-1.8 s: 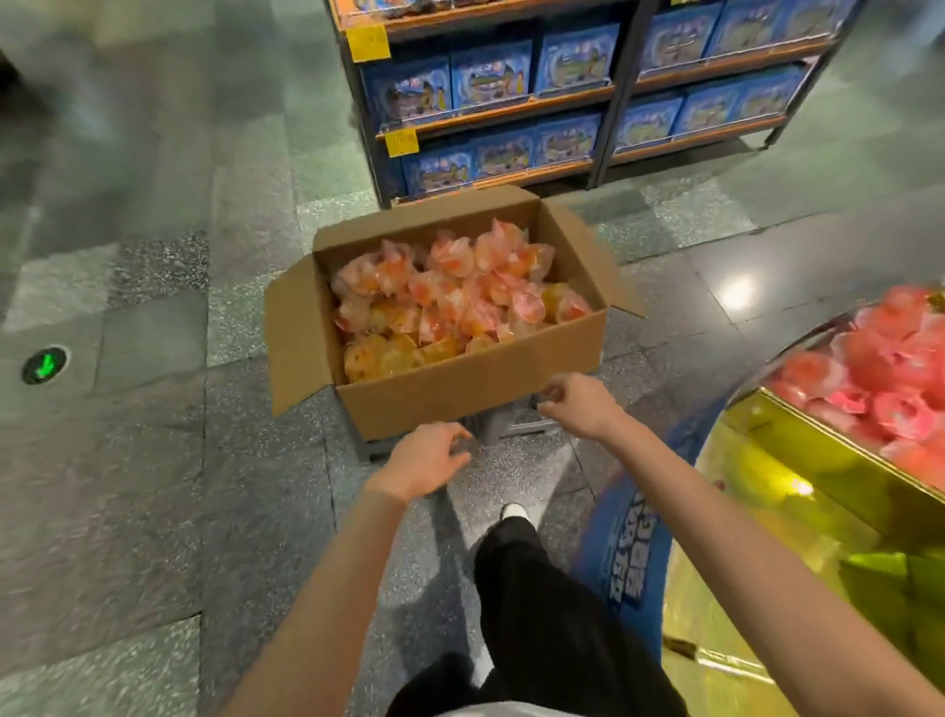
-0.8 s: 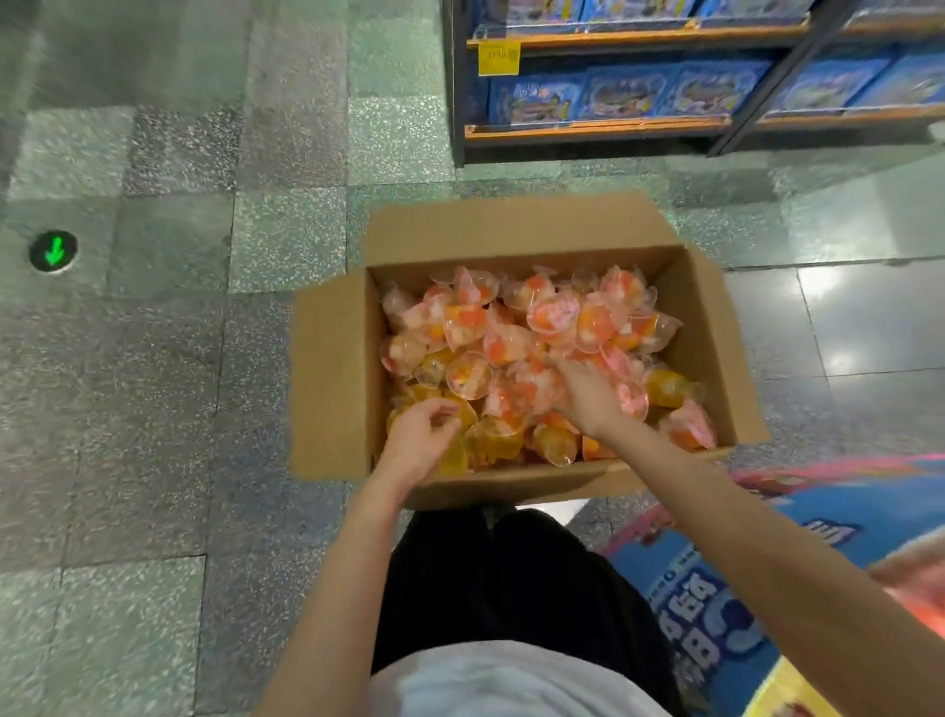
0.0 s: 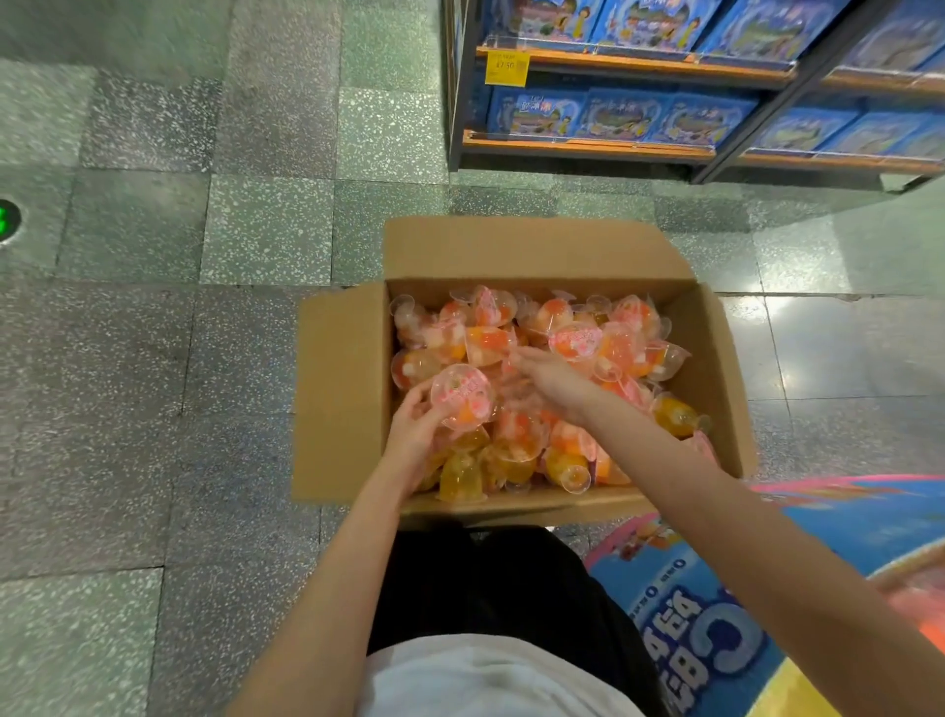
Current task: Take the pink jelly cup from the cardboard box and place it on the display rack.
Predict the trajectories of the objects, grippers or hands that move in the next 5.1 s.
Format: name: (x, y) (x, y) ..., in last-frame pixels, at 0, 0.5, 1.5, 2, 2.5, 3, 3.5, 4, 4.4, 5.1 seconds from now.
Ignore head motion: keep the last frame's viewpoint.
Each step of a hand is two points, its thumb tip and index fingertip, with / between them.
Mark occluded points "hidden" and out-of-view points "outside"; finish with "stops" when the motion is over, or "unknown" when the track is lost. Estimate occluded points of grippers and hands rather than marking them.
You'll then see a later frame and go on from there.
pink jelly cup: (462, 396) (429, 382) (641, 546) outside outside outside outside outside outside outside
pink jelly cup: (490, 344) (482, 358) (662, 576) outside outside outside outside outside outside outside
left hand: (460, 400)/(450, 383) (429, 385)/(419, 385) (642, 546)/(641, 516) outside outside outside outside outside outside outside
right hand: (506, 361)/(499, 354) (487, 363)/(481, 320) (657, 613)/(723, 607) outside outside outside outside outside outside outside

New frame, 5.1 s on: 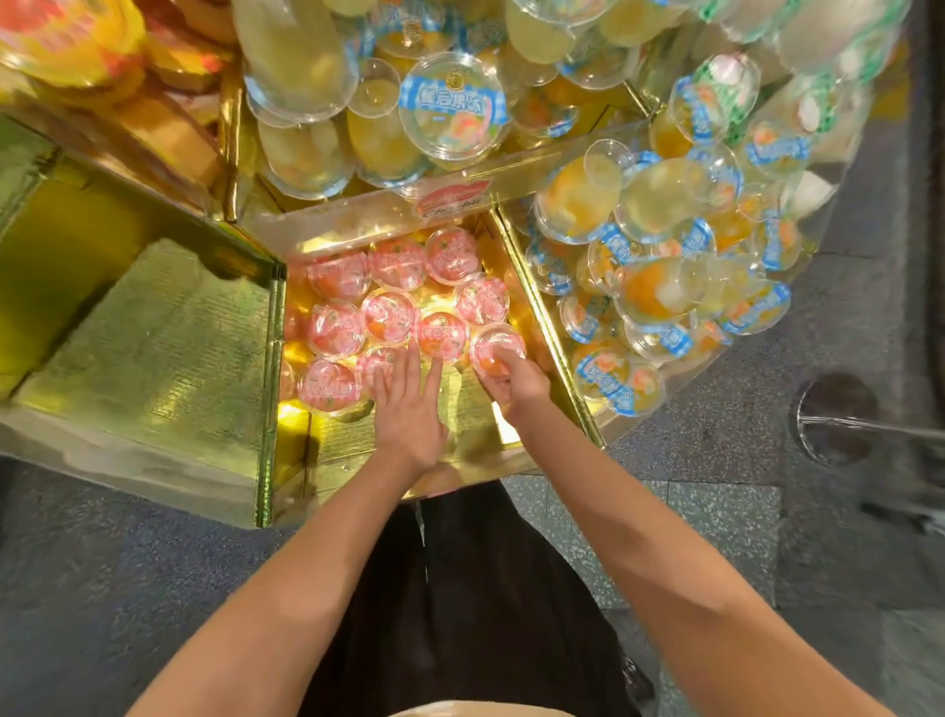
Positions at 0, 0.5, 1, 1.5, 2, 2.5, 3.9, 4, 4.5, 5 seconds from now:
left hand: (444, 416)/(432, 348) (383, 398)/(385, 382) (1, 580)/(27, 544) outside outside outside outside outside outside outside
right hand: (485, 352)/(500, 359) (426, 396)/(413, 395) outside outside outside outside outside outside outside outside

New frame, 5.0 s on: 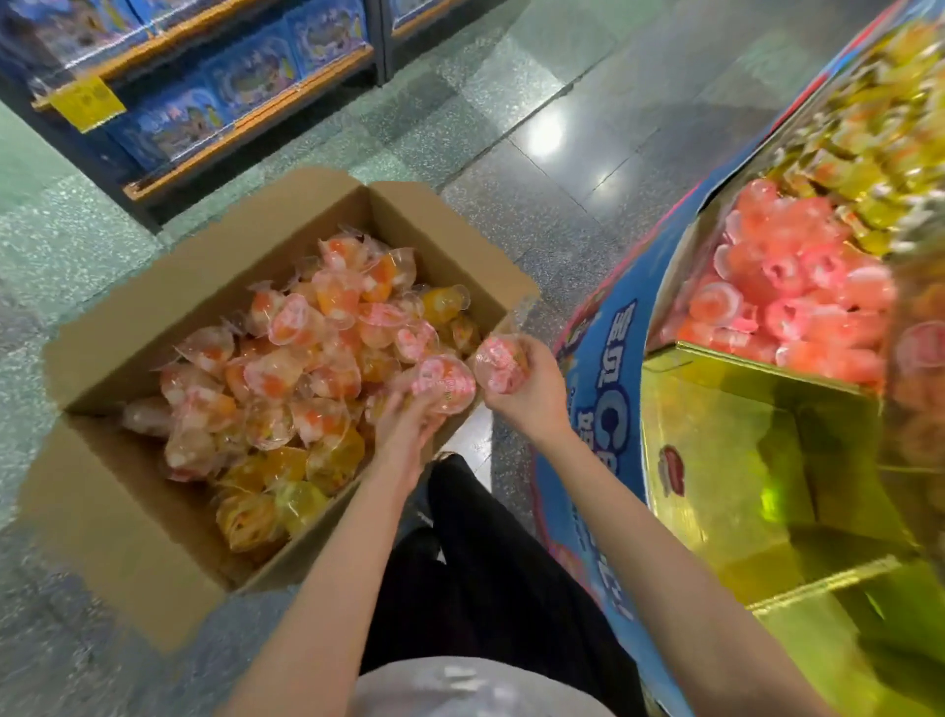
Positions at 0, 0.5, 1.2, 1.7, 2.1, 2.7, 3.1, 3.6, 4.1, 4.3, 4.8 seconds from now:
pink jelly cup: (443, 384) (608, 526) outside outside outside outside outside outside outside outside hidden
pink jelly cup: (499, 364) (703, 576) outside outside outside outside outside outside outside outside hidden
left hand: (444, 391)/(427, 379) (604, 542)/(603, 519) outside outside outside outside outside outside outside outside outside
right hand: (486, 388)/(507, 350) (664, 591)/(720, 550) outside outside outside outside outside outside outside outside outside

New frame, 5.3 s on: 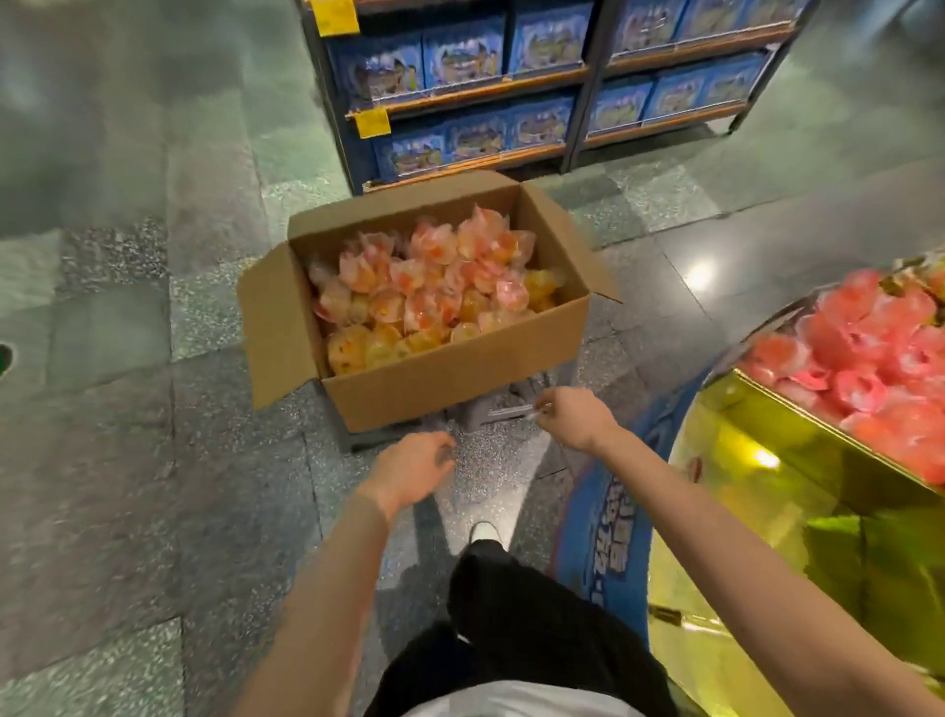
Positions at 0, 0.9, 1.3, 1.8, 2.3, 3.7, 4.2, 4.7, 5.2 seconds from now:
pink jelly cup: hidden (406, 269) (410, 267) (436, 245) (441, 267) (672, 621) outside outside outside
pink jelly cup: (511, 293) (511, 293) (504, 280) (508, 289) (511, 299) outside outside outside outside
left hand: (452, 455)/(455, 441) (416, 299)/(424, 298) (434, 272)/(435, 285) (439, 252)/(440, 274) (436, 274)/(435, 292) (661, 607)/(666, 590) outside outside outside
right hand: (540, 415)/(538, 409) (506, 301)/(522, 299) (495, 291)/(510, 283) (501, 285)/(526, 285) (492, 293)/(523, 285) outside outside outside outside

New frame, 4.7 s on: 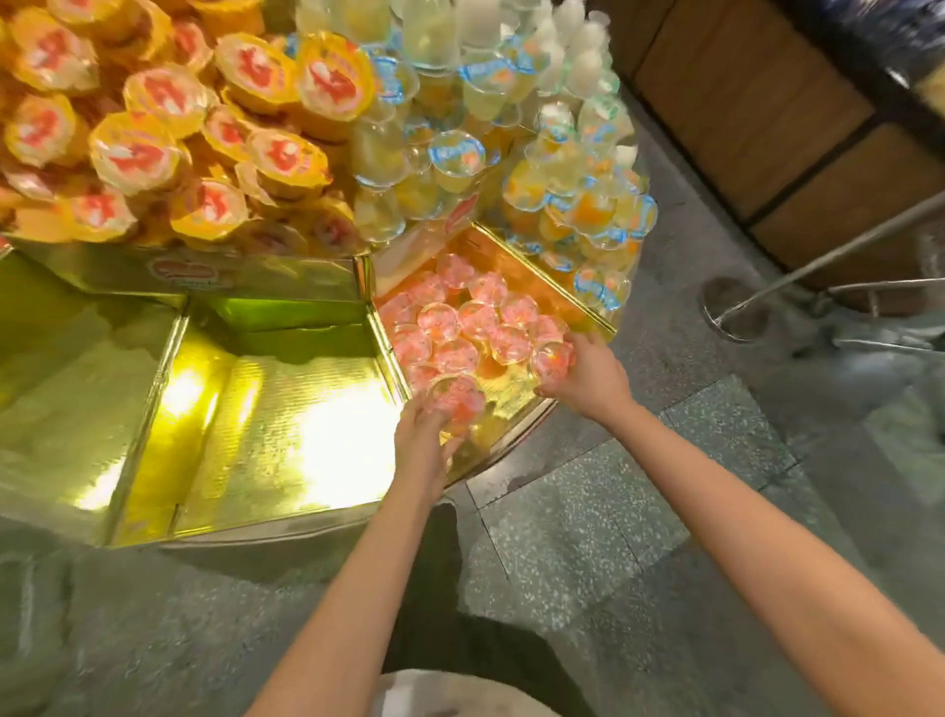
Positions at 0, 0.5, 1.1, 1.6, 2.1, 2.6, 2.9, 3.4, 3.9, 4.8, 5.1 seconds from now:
pink jelly cup: (456, 401) (493, 376) (517, 385) (520, 389) stops
left hand: (451, 409)/(437, 394) (490, 388)/(475, 376) (519, 401)/(501, 387) (523, 399)/(490, 388) (417, 433)/(418, 417) outside outside outside outside outside outside
right hand: (534, 393)/(563, 342) (543, 378)/(562, 338) (554, 382)/(549, 347) (561, 345)/(541, 319) (410, 378)/(404, 379) (62, 698)/(69, 671) outside outside outside outside outside

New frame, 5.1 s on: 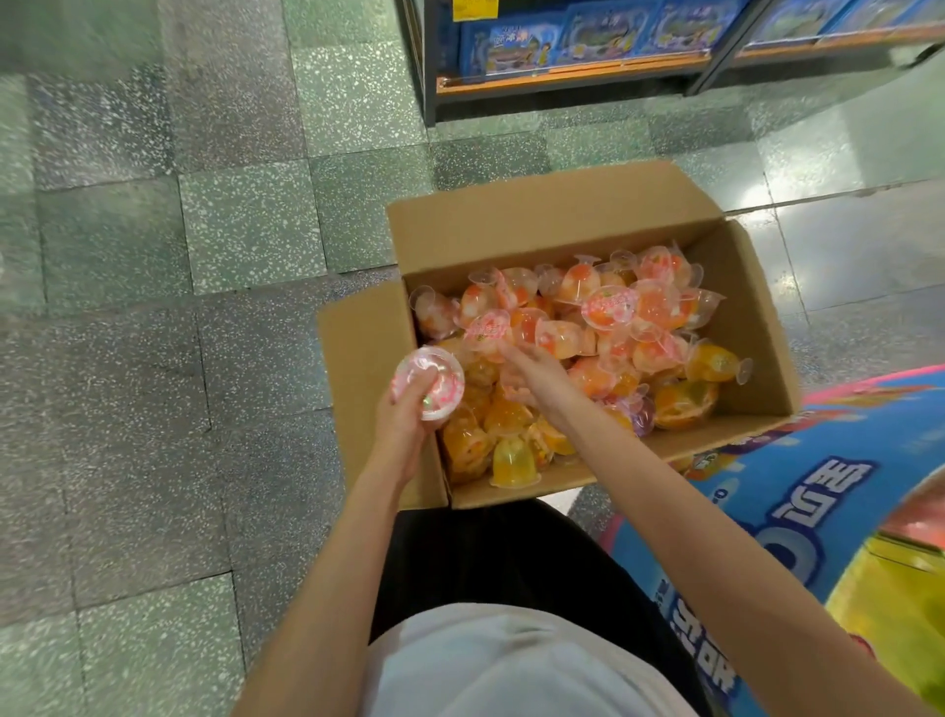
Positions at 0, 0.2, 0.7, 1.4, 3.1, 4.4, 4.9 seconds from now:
pink jelly cup: (428, 383) (413, 374) (474, 373) outside outside outside outside
pink jelly cup: (489, 333) (491, 334) (542, 366) outside outside outside outside
left hand: (443, 371)/(436, 367) (419, 357)/(417, 356) (472, 354)/(473, 351) (824, 696)/(787, 636) outside outside outside
right hand: (496, 343)/(508, 344) (490, 327)/(518, 327) (549, 374)/(545, 364) outside outside outside outside

